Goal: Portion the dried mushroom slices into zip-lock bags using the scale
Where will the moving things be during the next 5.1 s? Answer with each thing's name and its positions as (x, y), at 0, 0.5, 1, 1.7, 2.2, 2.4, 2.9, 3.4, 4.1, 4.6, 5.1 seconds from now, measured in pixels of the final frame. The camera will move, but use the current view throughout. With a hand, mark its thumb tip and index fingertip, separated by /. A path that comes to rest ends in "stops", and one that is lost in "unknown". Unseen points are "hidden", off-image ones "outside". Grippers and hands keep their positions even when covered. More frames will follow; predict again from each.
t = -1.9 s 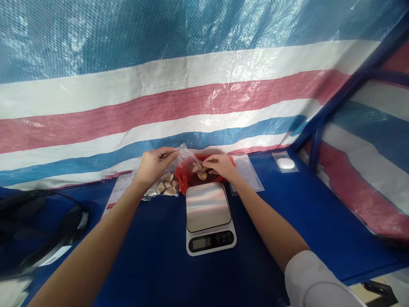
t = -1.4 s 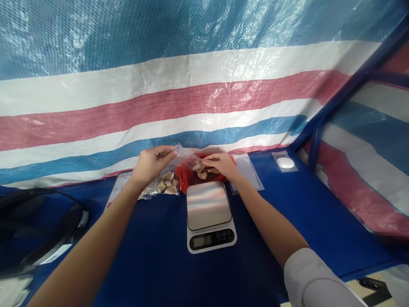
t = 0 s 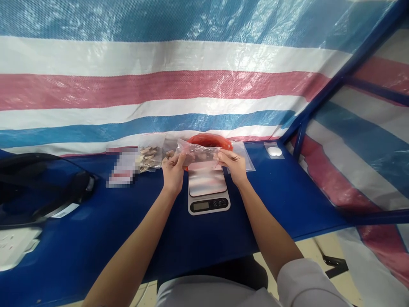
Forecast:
clear zip-lock bag: (200, 155) (201, 162) (199, 166) (208, 170) (234, 161) (238, 159) (242, 154) (240, 155) (243, 159) (243, 160) (241, 156)
left hand: (188, 151)/(191, 154) (190, 160)/(191, 160) (187, 159)/(186, 162) (215, 158)/(210, 166) (233, 153)/(231, 157) (232, 157)/(232, 157) (241, 170)/(240, 169) (242, 174)/(240, 171) (244, 174)/(240, 166) (243, 175)/(238, 166) (229, 170)/(229, 163)
right hand: (217, 152)/(217, 151) (216, 157)/(216, 155) (214, 160)/(215, 159) (222, 158)/(220, 154) (243, 148)/(240, 148) (247, 145)/(245, 145) (246, 141)/(246, 141) (242, 142)/(241, 139) (234, 155)/(228, 151) (233, 154)/(227, 150) (238, 163)/(231, 159)

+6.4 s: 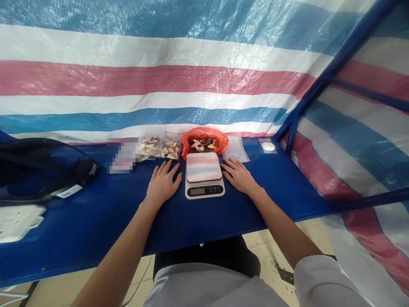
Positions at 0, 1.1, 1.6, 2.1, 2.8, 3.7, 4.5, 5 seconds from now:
clear zip-lock bag for mushroom slices: (150, 145) (151, 137) (152, 139) (152, 140) (187, 145) (197, 159) (199, 154) (197, 153)
left hand: (179, 174)/(178, 164) (157, 148)/(162, 142) (155, 148)/(163, 144) (154, 145)/(160, 142) (182, 150)/(180, 146) (182, 159)/(177, 152) (196, 145)/(196, 151) (200, 139)/(199, 147)
right hand: (224, 172)/(219, 165) (224, 165)/(219, 161) (224, 165)/(219, 161) (224, 165)/(218, 161) (207, 153)/(201, 146) (208, 152)/(209, 149) (201, 141)/(199, 137) (201, 142)/(199, 139)

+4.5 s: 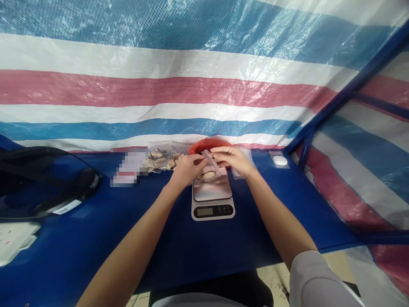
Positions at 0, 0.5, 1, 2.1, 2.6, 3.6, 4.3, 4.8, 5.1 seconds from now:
left hand: (206, 160)/(206, 166) (211, 154)/(209, 160) (213, 155)/(208, 160) (210, 159)/(208, 165) (209, 158)/(205, 166) (198, 163)/(196, 165) (209, 171)/(209, 152) (210, 168)/(209, 151) (211, 166)/(210, 151)
right hand: (212, 156)/(209, 151) (212, 156)/(208, 152) (211, 158)/(209, 157) (210, 163)/(211, 163) (210, 161)/(212, 163) (218, 163)/(219, 165) (214, 158)/(216, 163) (211, 155)/(210, 158) (206, 156)/(204, 161)

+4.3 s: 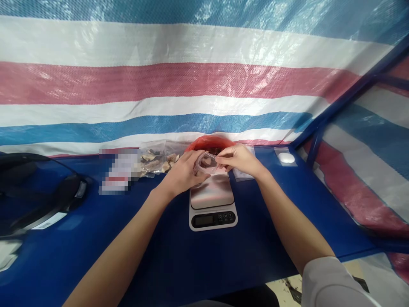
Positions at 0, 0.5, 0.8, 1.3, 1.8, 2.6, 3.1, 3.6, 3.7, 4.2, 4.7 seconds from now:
clear zip-lock bag for mushroom slices: (206, 168) (204, 166) (201, 166) (208, 159) (207, 148) (207, 139) (206, 140) (204, 139) (203, 138) (204, 142) (208, 133)
left hand: (207, 175)/(207, 152) (209, 171)/(207, 151) (210, 169)/(208, 151) (207, 171)/(198, 169) (205, 156)/(195, 158) (202, 137)/(201, 125) (202, 137)/(199, 133) (200, 124)/(196, 126) (202, 121)/(198, 124) (196, 136)/(190, 136) (204, 123)/(198, 127)
right hand: (212, 161)/(215, 165) (209, 158)/(208, 161) (204, 159)/(201, 164) (222, 150)/(219, 149) (220, 134)/(217, 134) (221, 136)/(220, 140) (222, 143)/(219, 143) (220, 142)/(216, 143) (219, 143)/(215, 144) (220, 146)/(217, 148) (223, 141)/(222, 143)

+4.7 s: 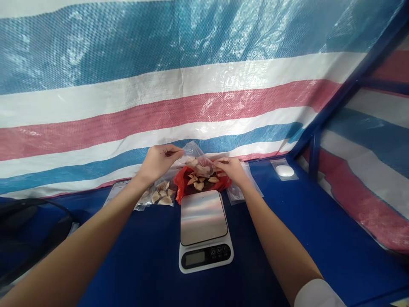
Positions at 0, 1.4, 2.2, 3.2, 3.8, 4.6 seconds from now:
clear zip-lock bag for mushroom slices: (196, 159) (190, 160) (191, 188) (197, 209) (202, 214) (237, 197)
left hand: (187, 152)/(184, 155) (183, 158)/(181, 160) (176, 187)/(181, 185) (180, 212)/(177, 201) (201, 207)/(200, 204) (238, 186)/(237, 188)
right hand: (213, 164)/(212, 165) (209, 166)/(207, 166) (215, 180)/(215, 177) (215, 196)/(216, 189) (221, 195)/(217, 188) (245, 179)/(241, 173)

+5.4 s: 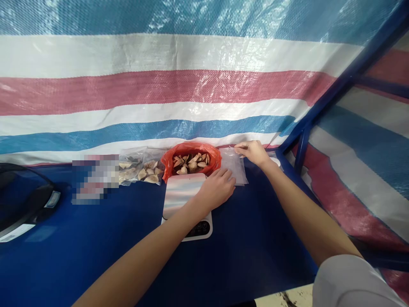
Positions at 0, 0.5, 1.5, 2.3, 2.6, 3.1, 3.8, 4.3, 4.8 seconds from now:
left hand: (234, 187)/(231, 184) (234, 186)/(231, 183) (230, 188)/(227, 182) (156, 203)/(160, 190) (158, 203)/(160, 188) (159, 203)/(159, 187) (149, 185)/(157, 170) (154, 180)/(165, 168) (151, 172)/(155, 159)
right hand: (235, 150)/(232, 151) (233, 155)/(228, 150) (233, 167)/(227, 162) (215, 196)/(211, 185) (215, 197)/(211, 185) (215, 196)/(211, 185) (216, 189)/(212, 181) stops

